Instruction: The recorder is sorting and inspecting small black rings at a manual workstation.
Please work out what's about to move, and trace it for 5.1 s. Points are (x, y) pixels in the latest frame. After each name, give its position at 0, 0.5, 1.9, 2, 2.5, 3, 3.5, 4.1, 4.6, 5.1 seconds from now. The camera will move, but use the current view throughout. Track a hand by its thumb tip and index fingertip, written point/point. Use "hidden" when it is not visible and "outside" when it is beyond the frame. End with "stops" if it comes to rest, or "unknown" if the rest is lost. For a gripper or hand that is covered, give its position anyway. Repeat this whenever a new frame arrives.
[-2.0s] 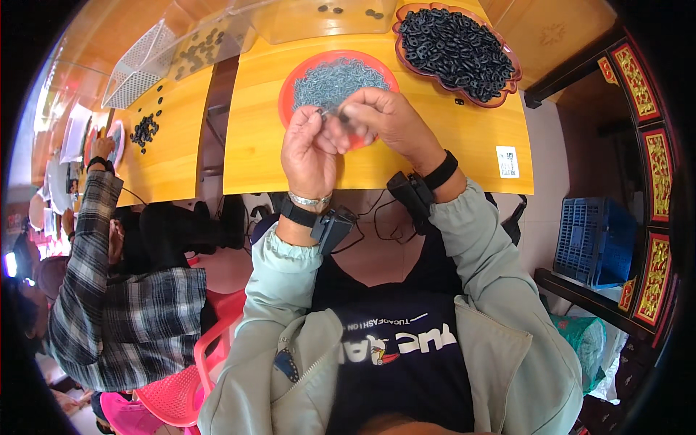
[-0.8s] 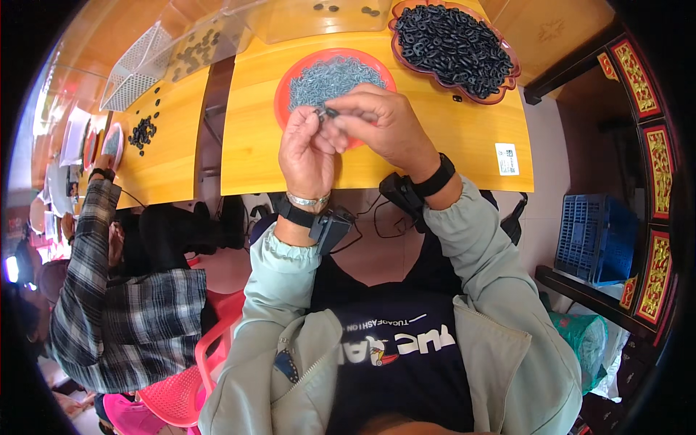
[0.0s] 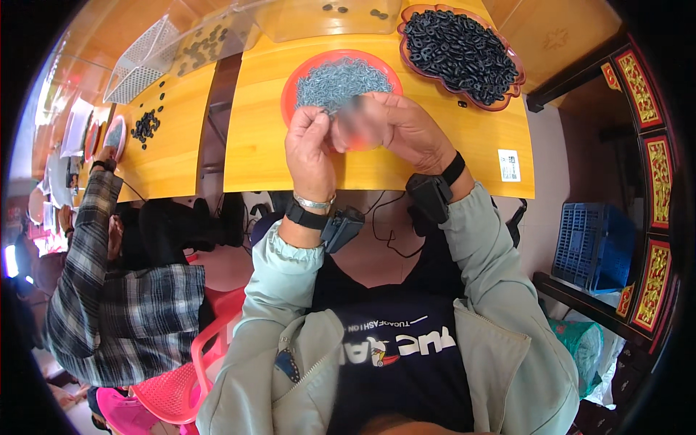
black oval ring: (350, 107) (344, 106) (348, 110) (346, 109) (341, 111) (346, 109) (344, 115) (345, 124) (343, 128) (340, 136)
left hand: (320, 115)/(328, 117) (324, 117)/(329, 123) (346, 121)/(344, 119) (345, 122)/(345, 122) (336, 121)/(339, 123) (339, 116)/(347, 114) (337, 125)/(359, 101) (330, 133)/(360, 110) (329, 132)/(358, 113) (326, 140)/(356, 121)
right hand: (369, 104)/(363, 114) (355, 110)/(350, 114) (362, 111)/(352, 117) (358, 112)/(353, 118) (353, 114)/(348, 117) (359, 109)/(351, 117) (358, 118)/(337, 115) (360, 125)/(351, 132) (356, 131)/(338, 134) (352, 140)/(335, 143)

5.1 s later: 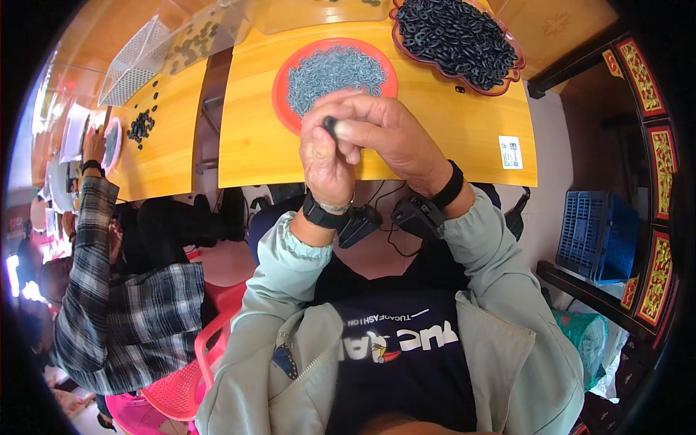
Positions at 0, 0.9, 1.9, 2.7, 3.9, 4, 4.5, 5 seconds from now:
black oval ring: (329, 125) (333, 107) hidden hidden hidden hidden hidden hidden
small black plastic insert: hidden hidden (407, 118) hidden hidden (353, 98) (357, 106) (358, 108)
left hand: (315, 130)/(346, 109) (313, 105)/(342, 96) (269, 93)/(286, 88) (296, 87)/(311, 85) (356, 107)/(374, 117) (341, 105)/(368, 117) (347, 112)/(367, 119) (357, 117)/(363, 126)
right hand: (341, 129)/(325, 133) (345, 110)/(337, 122) (402, 67)/(410, 66) (425, 93)/(429, 93) (371, 107)/(367, 107) (365, 107)/(359, 109) (368, 117)/(360, 113) (368, 115)/(368, 119)

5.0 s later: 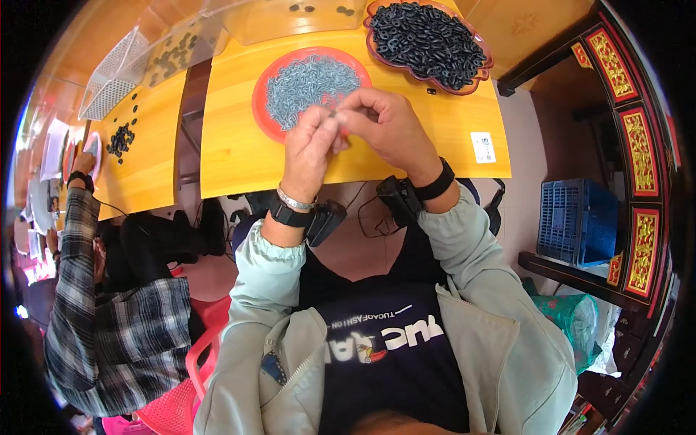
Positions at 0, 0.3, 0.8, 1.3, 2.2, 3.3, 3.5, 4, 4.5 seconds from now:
small black plastic insert: (333, 113) (309, 107) (270, 100) (278, 100) (291, 100) (298, 101) (298, 101) (293, 105) hidden
left hand: (333, 121)/(338, 130) (305, 109)/(314, 115) (264, 104)/(273, 109) (281, 104)/(288, 108) (287, 105)/(296, 109) (294, 106)/(301, 113) (294, 107)/(301, 114) (293, 110)/(302, 116) (289, 106)/(296, 113)
right hand: (343, 118)/(343, 122) (395, 135)/(398, 140) (385, 114)/(392, 116) (330, 100)/(336, 101) (310, 94)/(302, 96) (310, 93)/(306, 96) (308, 97)/(303, 98) (304, 102)/(300, 106) (364, 65)/(362, 63)

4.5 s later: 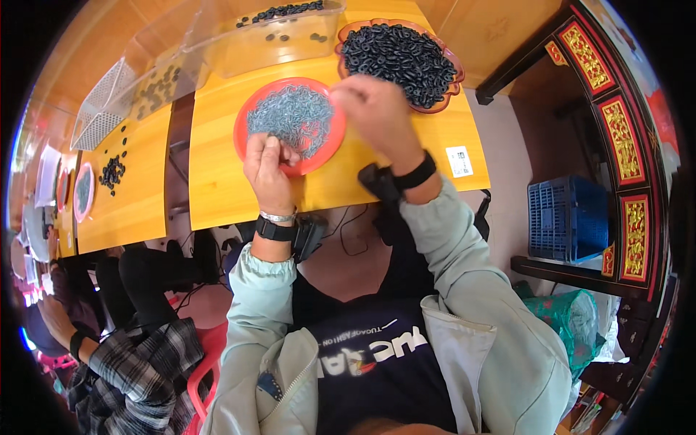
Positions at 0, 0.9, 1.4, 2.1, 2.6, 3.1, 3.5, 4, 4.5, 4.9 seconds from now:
handful of black plastic rings: hidden (386, 54) (402, 62) (386, 125) (373, 136) (373, 136) (373, 136) (373, 136) (373, 136) hidden
black oval ring: hidden hidden hidden hidden hidden (392, 141) (392, 141) (393, 135) (393, 121) (372, 123)
left hand: (273, 139)/(281, 146) (261, 134)/(269, 141) (264, 132)/(270, 140) (267, 132)/(272, 140) (270, 132)/(277, 140) (273, 133)/(279, 141) (282, 132)/(287, 140) (280, 131)/(287, 139) (286, 133)/(290, 140) (285, 137)/(290, 143)
right hand: (343, 95)/(340, 93) (387, 66)/(379, 50) (399, 57)/(397, 56) (373, 132)/(372, 131) (376, 119)/(376, 115) (390, 113)/(390, 107) (403, 142)/(406, 137) (395, 140)/(398, 133) (394, 128)/(392, 118) (326, 120)/(319, 108)

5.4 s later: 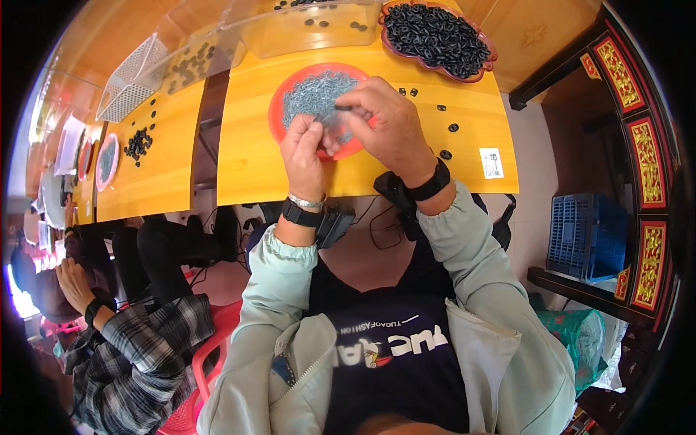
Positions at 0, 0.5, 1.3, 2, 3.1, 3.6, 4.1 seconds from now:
black oval ring: (375, 117) (337, 119) (341, 107) (340, 112) (337, 120) (340, 120) (340, 126)
left hand: (316, 123)/(322, 132) (312, 133)/(324, 131) (315, 132)/(330, 122) (321, 126)/(328, 133) (330, 128)/(339, 136) (334, 129)/(341, 134) (331, 132)/(346, 101)
right hand: (353, 113)/(346, 102) (349, 124)/(338, 113) (349, 109)/(339, 96) (350, 115)/(341, 106) (349, 123)/(341, 115) stops

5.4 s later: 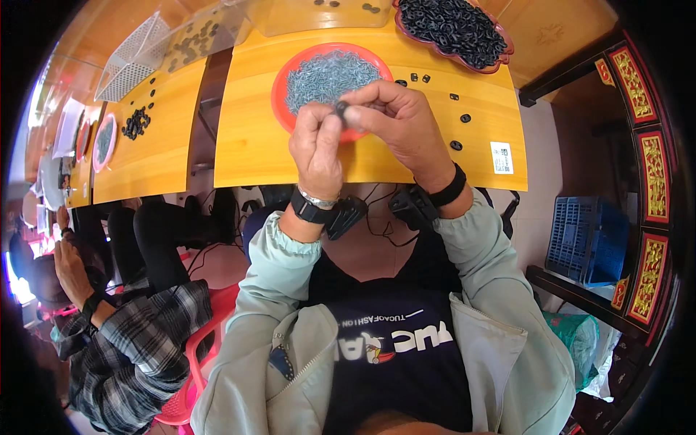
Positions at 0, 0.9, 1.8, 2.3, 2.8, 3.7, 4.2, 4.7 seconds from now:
left hand: (330, 118)/(336, 119) (332, 126)/(356, 90) (351, 118)/(352, 120) (339, 117)/(344, 117) (331, 114)/(334, 119) stops
right hand: (353, 115)/(345, 103) (359, 123)/(350, 119) (362, 109)/(357, 109) (362, 100)/(357, 102) (361, 106)/(351, 102) unknown

